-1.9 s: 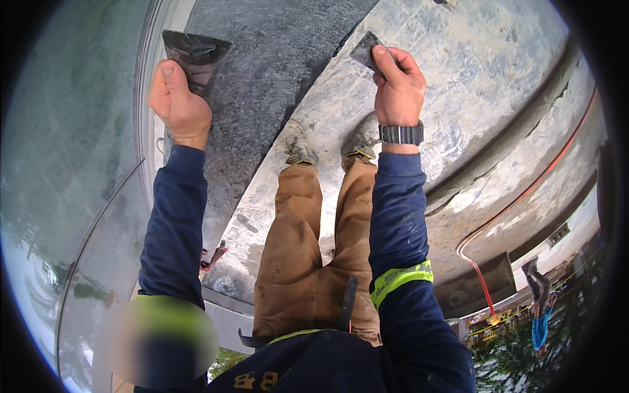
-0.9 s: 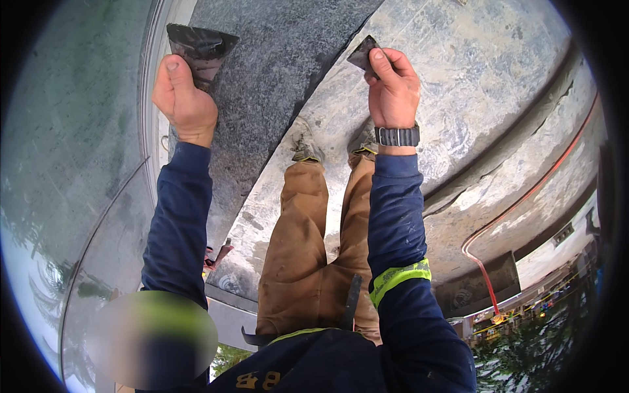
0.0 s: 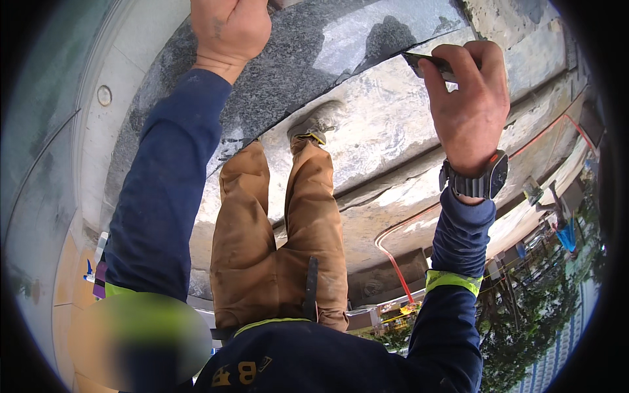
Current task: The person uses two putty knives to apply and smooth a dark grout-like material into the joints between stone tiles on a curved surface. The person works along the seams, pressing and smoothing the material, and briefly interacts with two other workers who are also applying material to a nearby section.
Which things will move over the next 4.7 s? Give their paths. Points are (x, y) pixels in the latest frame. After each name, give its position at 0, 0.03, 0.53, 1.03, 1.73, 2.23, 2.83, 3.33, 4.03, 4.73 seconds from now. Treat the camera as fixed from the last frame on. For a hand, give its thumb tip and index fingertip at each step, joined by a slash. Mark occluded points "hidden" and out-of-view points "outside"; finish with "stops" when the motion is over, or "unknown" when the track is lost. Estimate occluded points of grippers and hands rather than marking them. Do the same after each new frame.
wide putty knife: (282, 3) (281, 3) outside outside (398, 124) (340, 49) outside outside outside outside
narrow putty knife: (429, 65) (425, 65) (423, 36) (485, 65) (437, 151) (403, 140) (380, 54) (401, 45) (403, 51) (408, 35)
left hand: outside outside outside outside (409, 92)/(371, 115) (357, 30)/(325, 71) outside outside outside outside
right hand: (428, 65)/(438, 56) (424, 64)/(435, 56) (423, 33)/(435, 25) (485, 59)/(495, 65) (448, 144)/(436, 136) (397, 138)/(406, 132) (374, 52)/(396, 54) (393, 41)/(416, 45) (402, 48)/(412, 55) (407, 33)/(415, 44)

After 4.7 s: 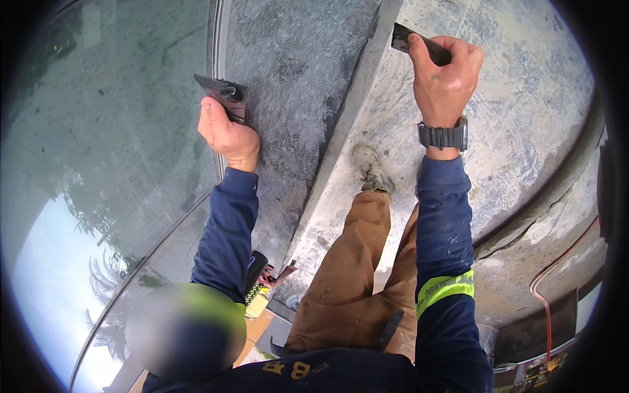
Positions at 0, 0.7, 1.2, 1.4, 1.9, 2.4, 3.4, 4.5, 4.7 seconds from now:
wide putty knife: (227, 97) (272, 194) (311, 325) (319, 340) (315, 356) (302, 377) (311, 293) (302, 289) (302, 288)
narrow putty knife: (418, 44) (535, 292) hidden (535, 64) (334, 355) (299, 390) (327, 260) (307, 223) (304, 222)
left hand: (203, 99)/(229, 102) (246, 198)/(282, 202) (307, 329)/(316, 327) (319, 344)/(324, 341) (321, 360)/(318, 356) (307, 378)/(303, 376) (311, 298)/(313, 296) (300, 291)/(301, 290) unknown
right hand: (412, 43)/(434, 48) (537, 288)/(533, 291) unknown

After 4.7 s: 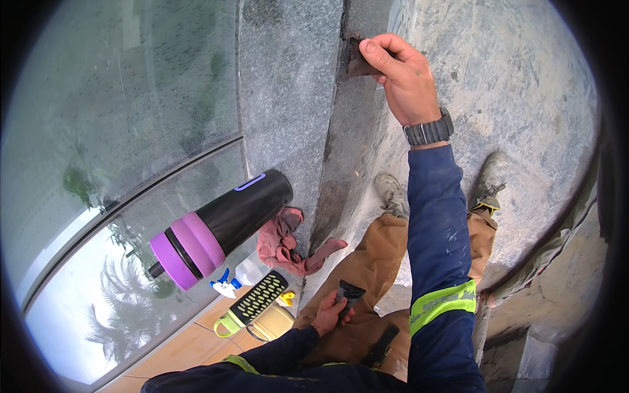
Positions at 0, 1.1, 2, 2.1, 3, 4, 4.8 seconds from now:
wide putty knife: (348, 295) (349, 292) (351, 292) (351, 291) (353, 292) (356, 294) (371, 298)
narrow putty knife: (364, 59) (359, 51) (384, 47) (388, 48) (370, 28) (372, 73) outside
right hand: (365, 45)/(362, 50) (362, 35)/(362, 46) (385, 32)/(385, 42) (391, 32)/(389, 42) (373, 15)/(376, 26) (373, 73)/(387, 60) outside

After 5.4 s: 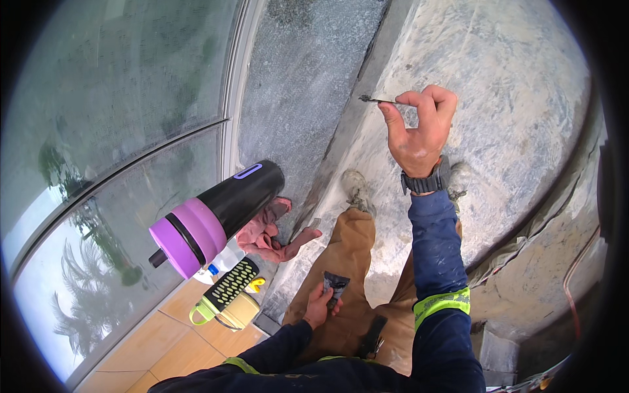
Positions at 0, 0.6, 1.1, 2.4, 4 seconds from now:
narrow putty knife: (383, 100) (363, 94) (369, 93) (357, 128) (402, 33)
right hand: (383, 102)/(403, 96) (369, 89)/(369, 89) (378, 85)/(373, 83) (359, 130)/(375, 123) (394, 31)/(414, 24)

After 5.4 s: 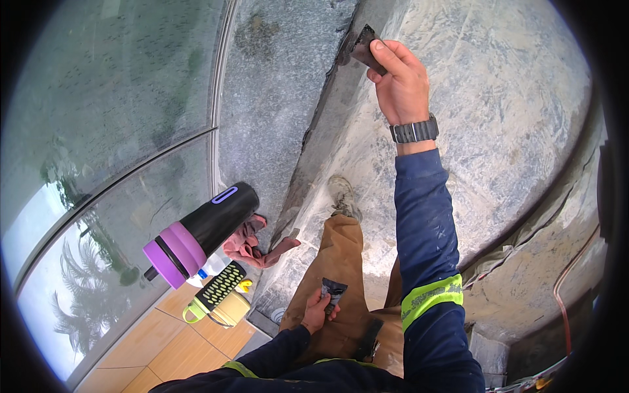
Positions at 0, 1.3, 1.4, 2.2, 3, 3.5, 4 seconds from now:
wide putty knife: (332, 292) (342, 297) (342, 296) (345, 294) (349, 300) (307, 345) outside
narrow putty knife: (369, 52) (355, 95) (354, 93) (379, 28) (457, 227) outside outside
left hand: (327, 293)/(333, 294) (336, 298)/(342, 299) (337, 299)/(342, 300) (340, 296)/(346, 297) (339, 301)/(350, 298) (305, 359)/(314, 339) outside
right hand: (379, 44)/(373, 42) (356, 93)/(373, 84) (354, 92)/(370, 83) (376, 25)/(396, 18) (461, 225)/(466, 222) outside outside

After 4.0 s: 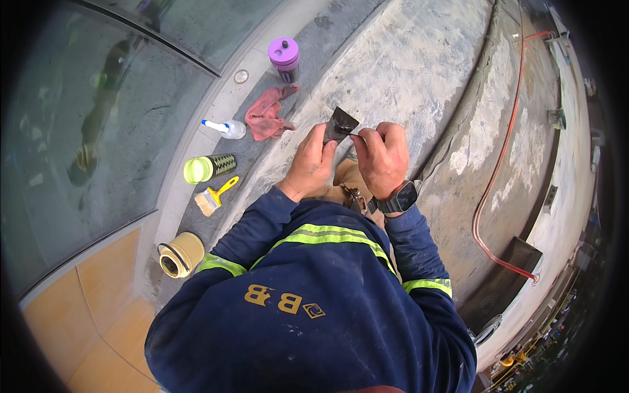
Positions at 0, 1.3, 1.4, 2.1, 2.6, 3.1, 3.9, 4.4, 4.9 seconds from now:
wide putty knife: (339, 126) (297, 111) stops
narrow putty knife: (352, 136) (342, 98) (337, 85) (330, 67) (329, 69) (324, 74) (315, 80) (316, 85) (321, 92)
left hand: (333, 143)/(332, 126) (297, 105)/(287, 109) stops
right hand: (358, 140)/(365, 134) (346, 96)/(346, 98) (341, 82)/(340, 84) (333, 64)/(331, 65) (333, 65)/(331, 67) (329, 70)/(327, 72) (318, 77)/(317, 80) (318, 82)/(317, 86) (319, 90)/(325, 93)

